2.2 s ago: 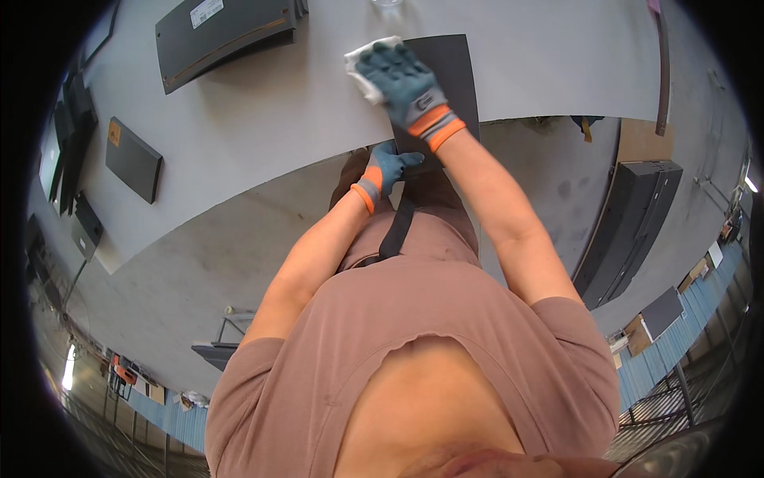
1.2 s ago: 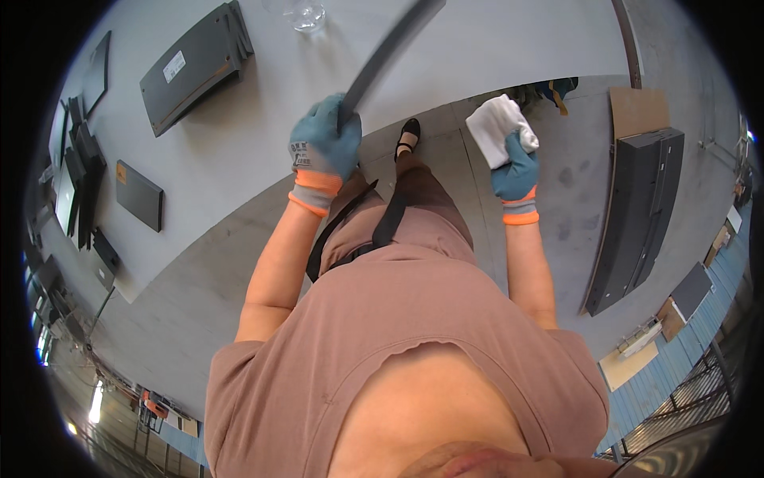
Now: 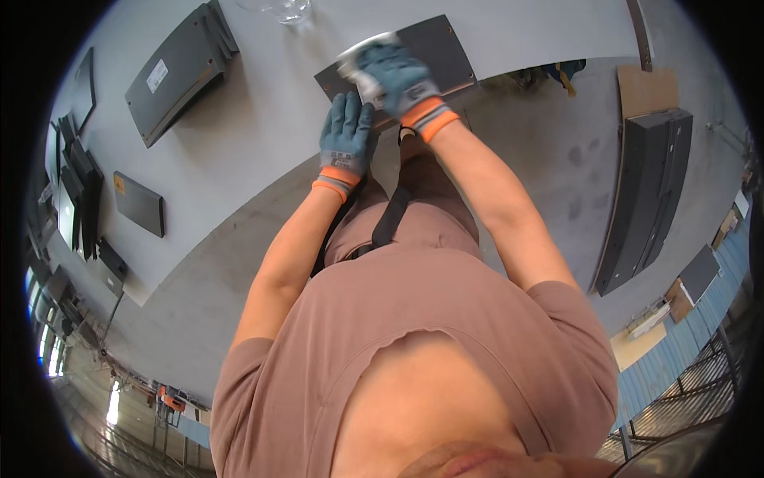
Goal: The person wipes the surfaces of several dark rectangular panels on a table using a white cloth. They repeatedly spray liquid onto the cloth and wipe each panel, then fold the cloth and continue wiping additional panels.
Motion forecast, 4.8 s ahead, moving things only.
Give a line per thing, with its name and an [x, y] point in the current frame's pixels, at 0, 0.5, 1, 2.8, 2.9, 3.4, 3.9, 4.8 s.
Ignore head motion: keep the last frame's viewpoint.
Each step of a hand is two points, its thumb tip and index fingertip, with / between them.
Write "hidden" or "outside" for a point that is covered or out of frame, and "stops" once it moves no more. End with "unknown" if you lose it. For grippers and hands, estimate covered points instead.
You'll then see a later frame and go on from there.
white cloth: [361, 65] [415, 78] [335, 64] [458, 70] [438, 33] [450, 55] [465, 86] [427, 87]
left hand: [372, 131]/[371, 102] [373, 131]/[374, 100] [372, 129]/[370, 104] [391, 70]/[385, 43] [391, 72]/[387, 44] [390, 69]/[384, 41] stops
right hand: [378, 73]/[366, 54] [422, 82]/[424, 68] [354, 73]/[343, 53] [459, 83]/[450, 64] [445, 54]/[433, 32] [458, 71]/[449, 50] [465, 100]/[459, 84] [426, 101]/[428, 87]

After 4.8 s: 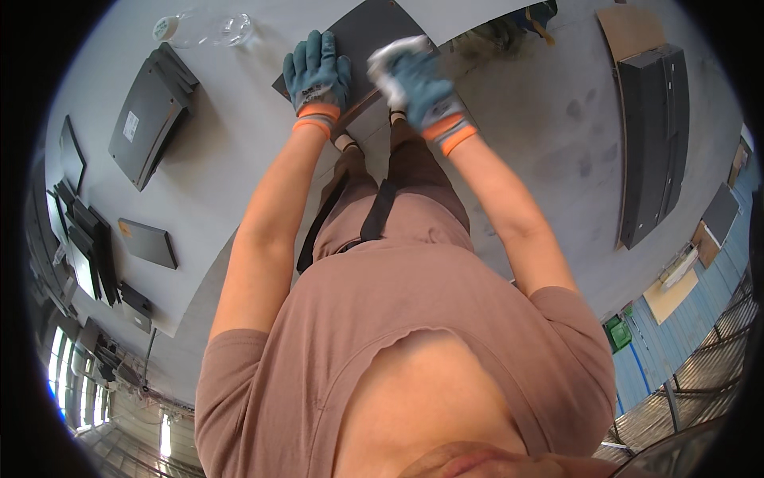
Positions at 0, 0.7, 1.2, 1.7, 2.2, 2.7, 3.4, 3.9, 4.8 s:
white cloth: [389, 67] [404, 44] [441, 50] [328, 50] [476, 26] [365, 26] [393, 38] [442, 138] [458, 71]
dark panel with white label: [358, 62] [362, 48] [394, 61] [371, 82] [354, 75] [353, 81] [350, 71] [358, 66] [349, 65]
left hand: [343, 59]/[329, 36] [334, 39]/[311, 22] [391, 29]/outside [317, 72]/[302, 59] [304, 63]/[296, 62] [302, 59]/[292, 58] [303, 58]/[293, 57] [300, 58]/[293, 59] [347, 106]/[354, 68]
right hand: [392, 81]/[391, 67] [393, 45]/[392, 45] [439, 64]/[447, 43] [325, 72]/[312, 54] [473, 39]/[474, 16] [365, 41]/[362, 28] [400, 54]/[389, 38] [442, 146]/[440, 129] [465, 70]/[470, 58]

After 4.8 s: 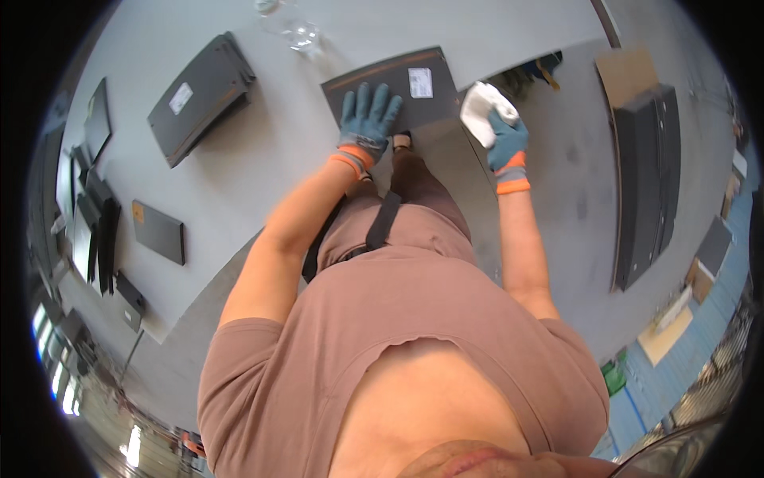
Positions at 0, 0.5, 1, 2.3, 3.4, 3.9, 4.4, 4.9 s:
white cloth: [483, 110] [483, 69] [425, 92] [350, 139] [348, 96] [395, 61] [396, 69] [395, 85]
dark panel with white label: [394, 94] [373, 122] [190, 108] [191, 99] stops
dark panel with yellow sticker: [159, 232] [159, 232] [159, 232] [178, 223] [341, 118] [350, 115] stops
left hand: [384, 132]/[397, 98] [360, 160]/[369, 132] [193, 148]/[194, 123] [184, 225]/[171, 240] [313, 127]/[284, 112] [314, 132]/[292, 116] stops
right hand: [490, 109]/[493, 100] [490, 68]/[492, 58] [431, 88]/[436, 72] [351, 137]/[358, 121] [353, 109]/[349, 83] [395, 70]/[389, 56] [391, 84]/[388, 62] [380, 99]/[385, 87]

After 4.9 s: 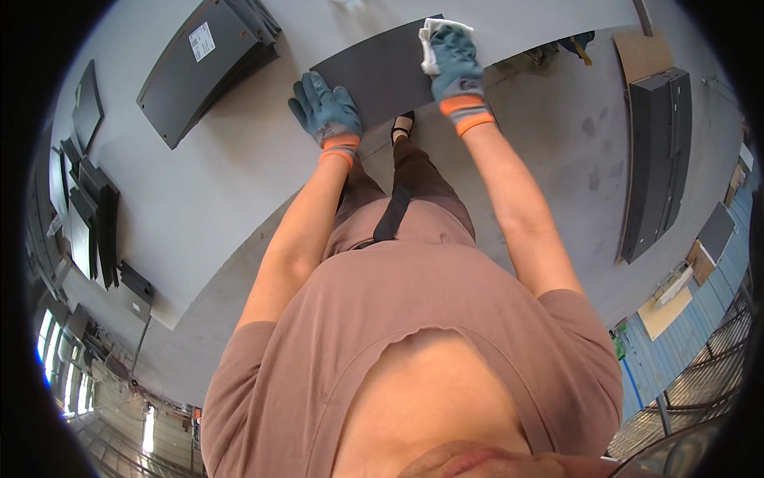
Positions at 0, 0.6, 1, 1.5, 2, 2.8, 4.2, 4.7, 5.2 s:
white cloth: [434, 42] [484, 120] [503, 160] [429, 53] [335, 173] [363, 132] [436, 148] [370, 176] [456, 96]
dark panel with yellow sticker: [382, 74] [382, 74] [382, 74] [393, 60] stops
left hand: [341, 88]/[316, 74] [336, 89]/[309, 74] [335, 84]/[308, 73] [364, 53]/[360, 28] [390, 32]/[395, 7] [391, 30]/[397, 6] [399, 33]/[385, 0] [400, 97]/[383, 37] [358, 67]/[313, 43]
right hand: [418, 56]/[422, 43] [461, 4]/outside [503, 162]/[502, 159] [434, 63]/[428, 41] [344, 176]/[339, 173] [365, 132]/[356, 122] [438, 148]/[433, 143] [377, 176]/[371, 174] [457, 101]/[456, 85]

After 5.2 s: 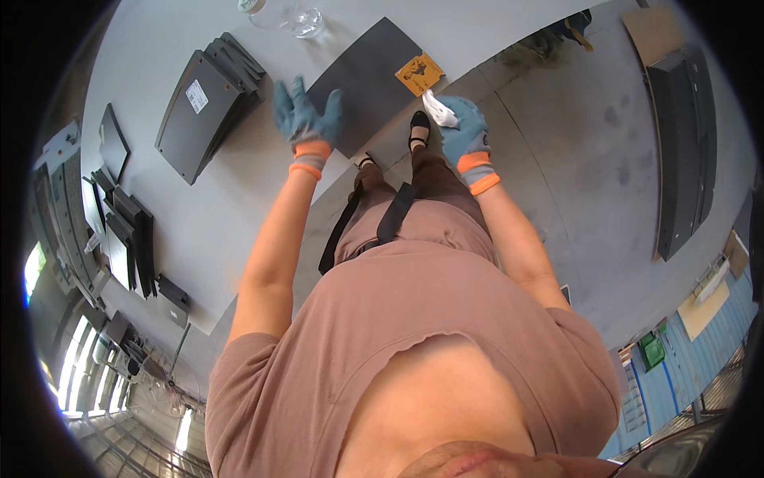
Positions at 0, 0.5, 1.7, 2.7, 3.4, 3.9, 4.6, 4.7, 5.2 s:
white cloth: [438, 110] [372, 40] [406, 55] [600, 85] outside [389, 78] [351, 50] [367, 63] [350, 58]
dark panel with yellow sticker: [369, 85] [369, 85] [349, 114] outside [422, 37] [425, 40] stops
left hand: [341, 95]/[298, 77] [353, 134]/[313, 114] [313, 142]/[314, 142] [408, 48]/[412, 37] [411, 109]/[415, 85] [432, 125]/[432, 109] [431, 109]/[439, 94] stops
right hand: [440, 115]/[436, 98] [370, 51]/[366, 33] [407, 61]/[397, 45] [605, 75]/[602, 75] [426, 9]/outside [394, 89]/[373, 85] [363, 55]/[339, 54] [377, 72]/[357, 71] [362, 62]/[346, 60]

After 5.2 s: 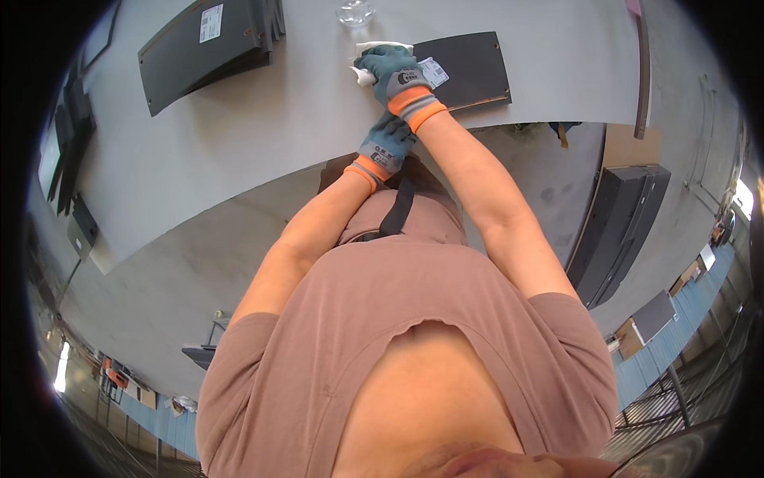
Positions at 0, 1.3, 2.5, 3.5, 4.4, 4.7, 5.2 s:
white cloth: [366, 62] [470, 27] [495, 60] [554, 122] [405, 121] [354, 127] [488, 162]
left hand: [405, 144]/[419, 130] [427, 58]/[424, 40] [427, 58]/[426, 41] [426, 56]/[425, 39] [426, 49]/[413, 42] [426, 48]/[413, 41] [470, 155]/[476, 133]
right hand: [374, 71]/[362, 61] [480, 37]/[473, 22] [491, 72]/[488, 61] [544, 115]/[542, 111] [351, 102]/[349, 96] [357, 141]/[355, 137] [475, 157]/[478, 148]

